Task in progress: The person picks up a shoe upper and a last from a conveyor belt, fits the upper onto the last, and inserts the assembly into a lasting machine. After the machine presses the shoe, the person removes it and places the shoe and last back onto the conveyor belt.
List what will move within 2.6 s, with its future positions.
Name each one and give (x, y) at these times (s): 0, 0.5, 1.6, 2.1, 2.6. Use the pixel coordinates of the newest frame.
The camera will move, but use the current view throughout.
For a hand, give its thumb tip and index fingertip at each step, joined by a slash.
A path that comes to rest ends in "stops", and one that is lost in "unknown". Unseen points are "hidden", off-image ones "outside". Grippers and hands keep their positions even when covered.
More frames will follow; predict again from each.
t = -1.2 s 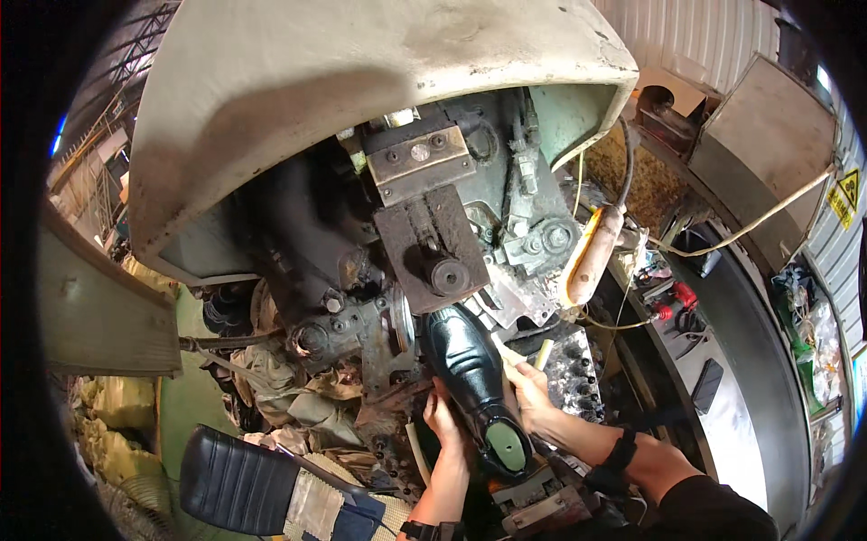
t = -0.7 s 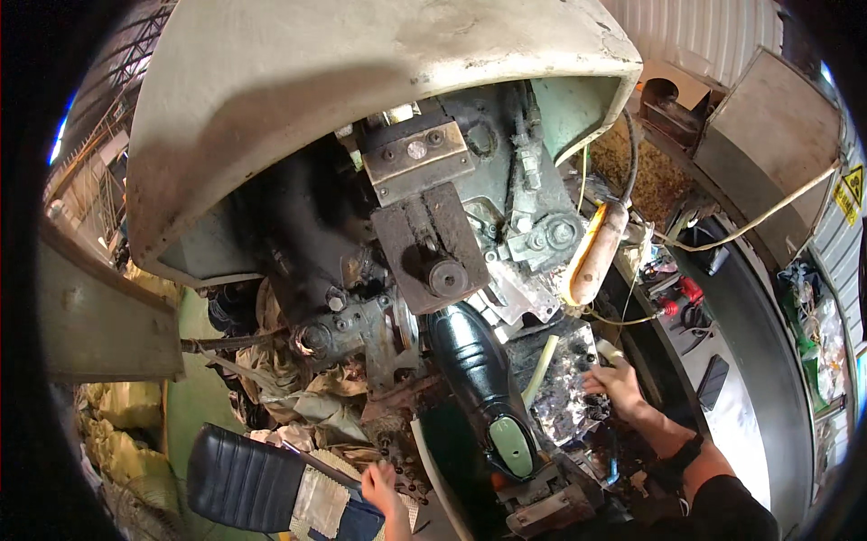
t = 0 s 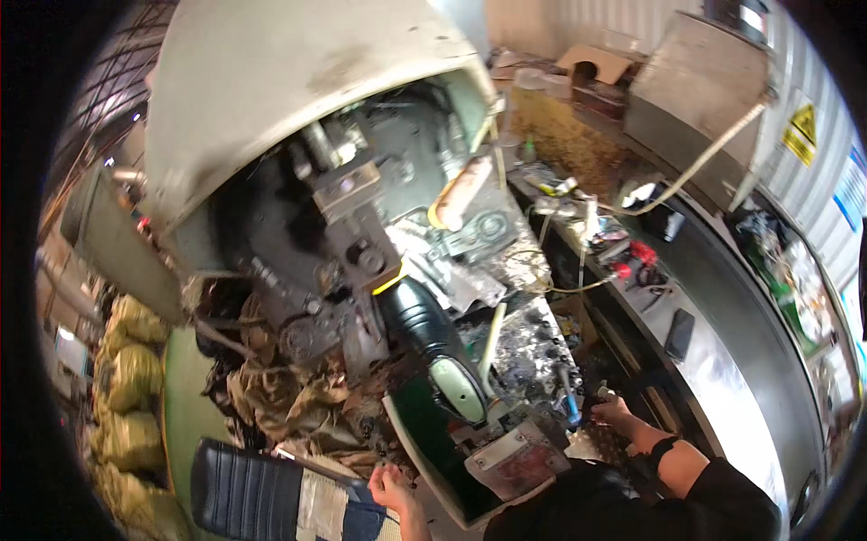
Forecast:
black smartphone: (679, 334) (679, 334) hidden hidden (731, 326)
left hand: (387, 471)/(382, 467) (466, 401)/(469, 388) (667, 331)/(665, 299) (670, 349)/(659, 323) (737, 381)/(741, 339)
right hand: (591, 407)/(594, 399) (632, 448)/(631, 448) (709, 466)/(717, 457) (721, 398)/(726, 389) (754, 354)/(734, 339)

